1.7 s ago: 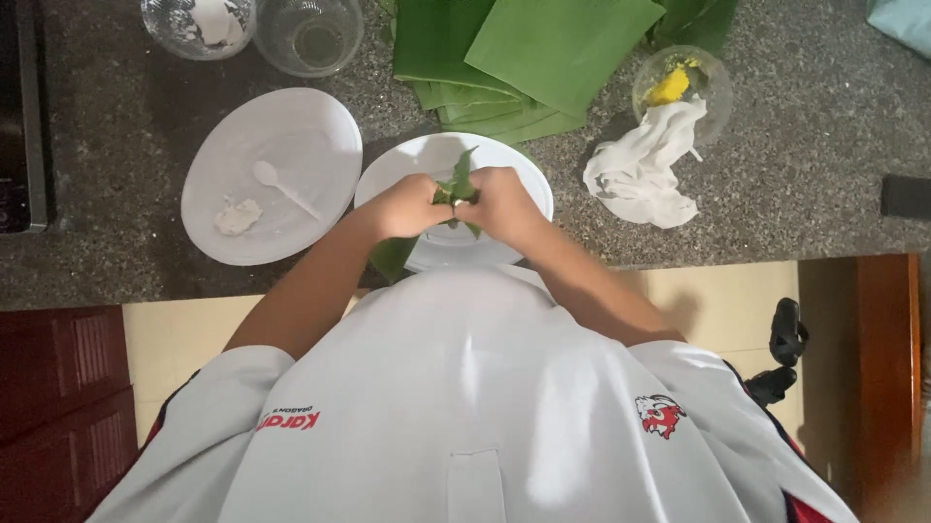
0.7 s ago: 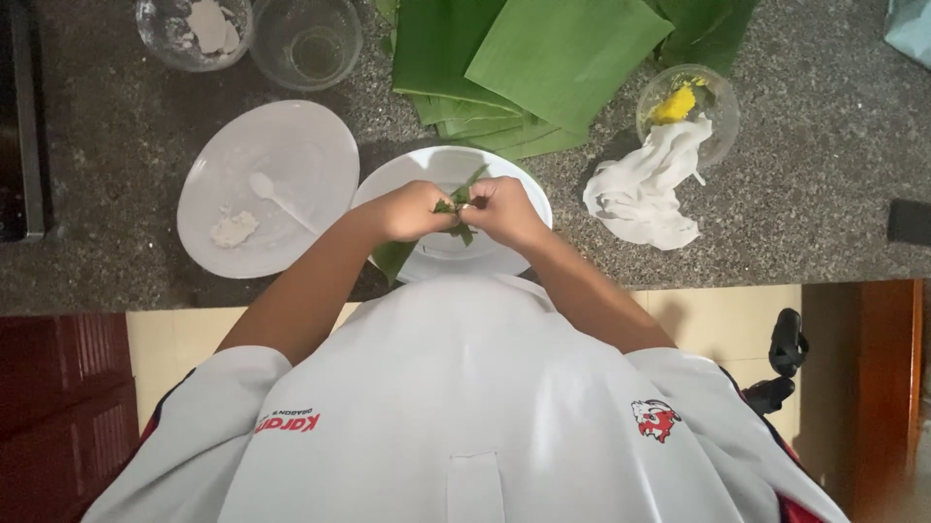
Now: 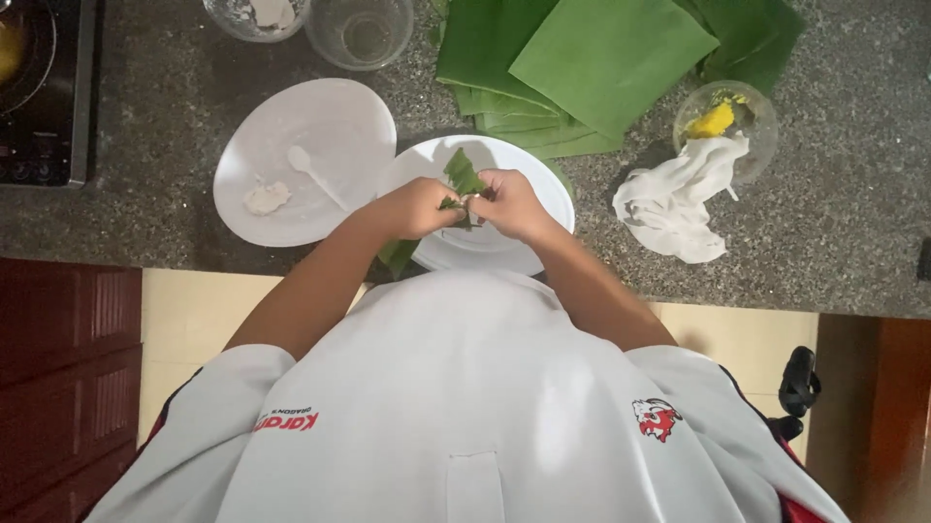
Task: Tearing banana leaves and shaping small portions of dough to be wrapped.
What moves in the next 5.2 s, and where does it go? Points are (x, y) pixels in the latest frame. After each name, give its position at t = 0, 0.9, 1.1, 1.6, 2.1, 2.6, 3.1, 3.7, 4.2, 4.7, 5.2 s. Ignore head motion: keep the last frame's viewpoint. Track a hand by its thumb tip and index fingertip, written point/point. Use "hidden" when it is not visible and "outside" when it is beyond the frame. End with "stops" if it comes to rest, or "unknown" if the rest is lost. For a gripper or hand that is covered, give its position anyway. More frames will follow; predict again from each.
large torn banana leaf piece: (400, 251) (402, 232) (425, 190) (529, 66) (536, 83) stops
small torn banana leaf piece: (464, 180) (478, 184) (496, 174) (508, 186) (504, 167) (476, 171) (430, 195) (434, 187) (439, 185) (447, 188) (448, 185)
left hand: (459, 211)/(430, 219) (463, 191)/(443, 204) (471, 150)/(466, 154) outside (473, 32)/(473, 22) (390, 131)/(388, 111) (421, 192)/(425, 188) (432, 189)/(431, 164) (428, 183)/(432, 168) (446, 173)/(455, 175) (455, 182)/(459, 171)
right hand: (468, 203)/(471, 205) (486, 187)/(484, 189) (501, 192)/(499, 192) (515, 208)/(508, 205) (507, 191)/(506, 191) (476, 196)/(478, 191) (459, 206)/(452, 196) (452, 206)/(450, 173) (472, 199)/(450, 175) (470, 184)/(467, 170) (457, 208)/(458, 188)

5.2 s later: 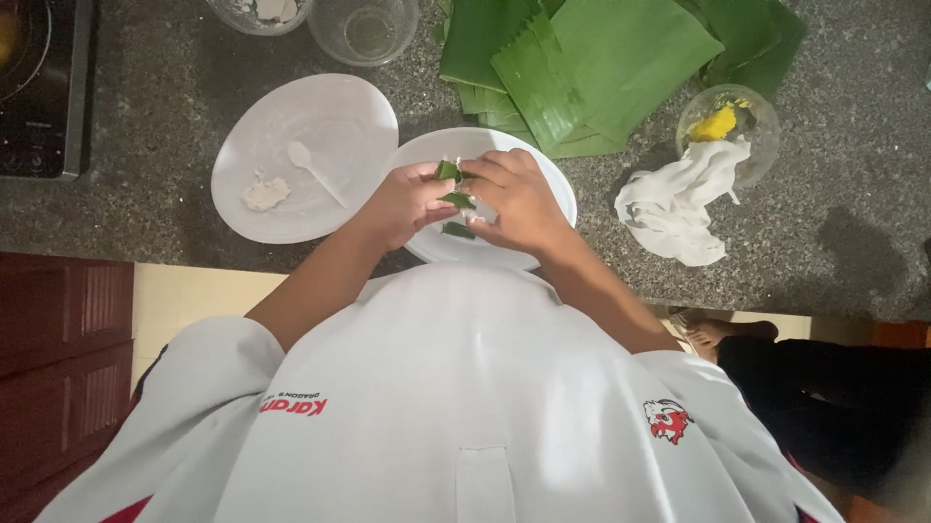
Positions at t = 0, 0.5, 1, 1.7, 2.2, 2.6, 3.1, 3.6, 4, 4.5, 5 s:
small torn banana leaf piece: (452, 186) (452, 199) (457, 219) (464, 218) (466, 220) stops
left hand: (458, 182)/(462, 171) (435, 153)/(455, 187) (440, 218)/(447, 207) (438, 207)/(443, 191) (437, 217)/(432, 218) (436, 223)/(433, 223) (439, 203)/(444, 196) (463, 224)/(460, 196) (400, 233)/(402, 225) (257, 186)/(265, 187) (238, 200)/(242, 197)
right hand: (461, 209)/(462, 188) (459, 210)/(470, 169) (478, 198)/(479, 196) (485, 210)/(490, 202) (493, 211)/(496, 201) (502, 203)/(505, 197) (532, 168)/(507, 186) (535, 174)/(471, 191) (468, 185)/(421, 198) (386, 159)/(325, 165) (290, 160)/(249, 166)

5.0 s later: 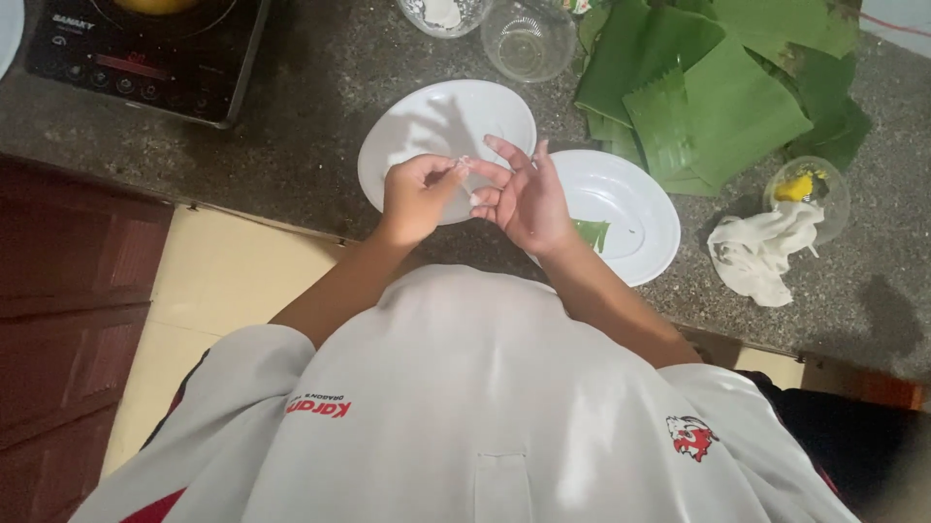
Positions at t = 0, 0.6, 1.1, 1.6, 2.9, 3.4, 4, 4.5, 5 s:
left hand: (460, 168)/(456, 166) (459, 169)/(453, 157) (448, 168)/(447, 169) (444, 159)/(458, 145) (450, 174)/(475, 168) (466, 175)/(478, 161) (474, 165)/(462, 135) (456, 166)/(459, 132) (423, 148)/(417, 150)
right hand: (543, 140)/(486, 140) (574, 132)/(511, 120) (542, 141)/(500, 125) (474, 175)/(476, 149) (447, 184)/(446, 167) (451, 184)/(449, 170) (462, 168)/(461, 162) (456, 160)/(456, 157) (433, 152)/(440, 141)

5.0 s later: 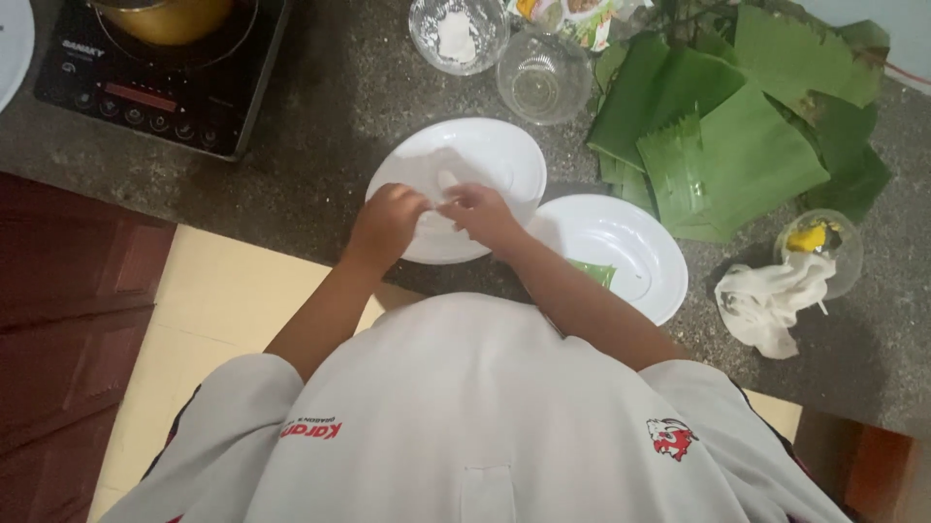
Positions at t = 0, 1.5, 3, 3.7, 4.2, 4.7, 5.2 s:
white plastic spoon: (452, 190) (556, 102) (624, 283) (648, 261) (581, 146) (550, 115) (541, 98)
left hand: (430, 204)/(424, 205) (408, 201)/(403, 199) (566, 321)/(574, 304) (578, 315)/(580, 297) (447, 316)/(448, 305) (373, 300)/(379, 292) (337, 273)/(340, 264)
right hand: (440, 207)/(447, 192) (577, 103)/(588, 104) (652, 286)/(653, 281) (677, 270)/(674, 273) (609, 158)/(602, 166) (579, 128)/(565, 120) (550, 140)/(558, 129)

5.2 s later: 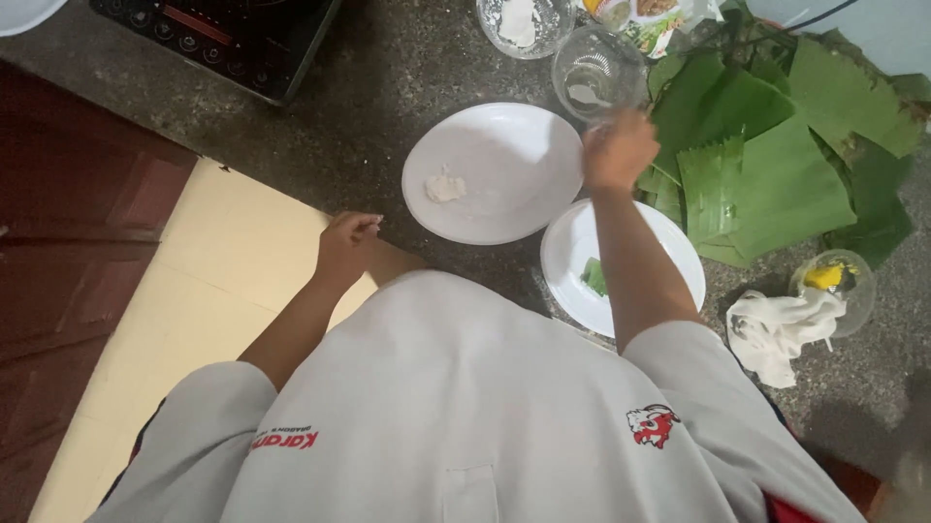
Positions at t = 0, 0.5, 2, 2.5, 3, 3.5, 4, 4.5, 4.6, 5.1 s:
lump of white dough: (444, 187) (444, 187) (442, 185) (461, 185) (552, 135) (524, 120) (470, 182) (467, 180) (468, 181) (483, 165)
left hand: (375, 230)/(379, 222) (395, 202)/(400, 194) (411, 211)/(418, 202) (442, 233)/(448, 198) (443, 234)/(449, 199) (442, 231)/(457, 206) (449, 214)/(469, 180) (440, 179)/(448, 169) (442, 177)/(454, 168) (471, 180)/(490, 155)
right hand: (607, 132)/(618, 122) (501, 169)/(505, 150) (465, 187)/(468, 176) (494, 191)/(495, 180) (550, 137)/(554, 135) (523, 124)/(529, 108) (490, 178)/(486, 165) (481, 181)/(482, 177) (482, 180)/(481, 176) (490, 170)/(490, 165)

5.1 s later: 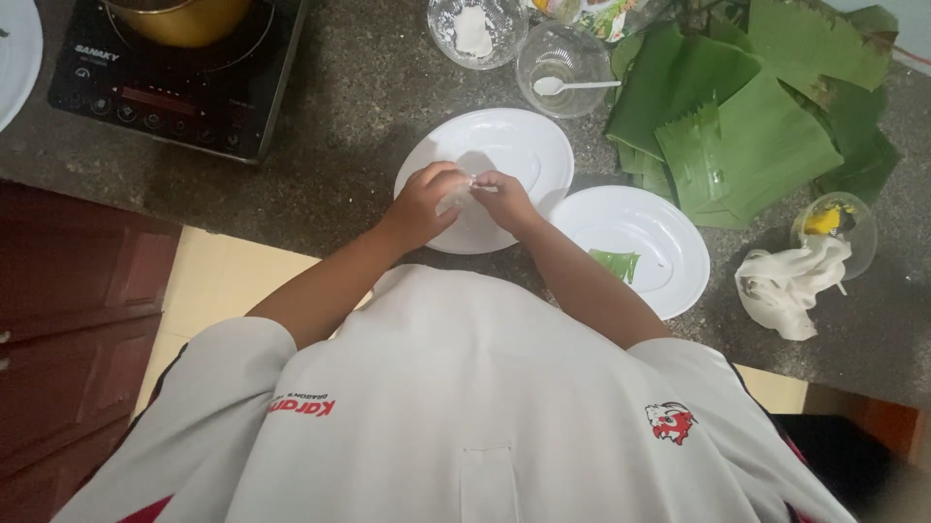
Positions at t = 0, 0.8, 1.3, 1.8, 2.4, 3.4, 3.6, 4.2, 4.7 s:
lump of white dough: (465, 186) (480, 162) (446, 186) (442, 188) (443, 203) (454, 203) (493, 223) (503, 225) (503, 225)
left hand: (457, 205)/(470, 179) (443, 185)/(444, 180) (393, 182)/(394, 173) (392, 206)/(393, 200) (396, 214)/(394, 207) (445, 200)/(457, 202) (493, 214)/(498, 212) (604, 249)/(601, 245) (586, 242)/(594, 224)
right hand: (473, 189)/(472, 184) (496, 161)/(491, 154) (457, 201)/(452, 181) (452, 195)/(448, 187) (455, 212)/(465, 177) (463, 225)/(453, 187) (499, 225)/(498, 218) (629, 260)/(628, 254) (667, 283)/(686, 246)

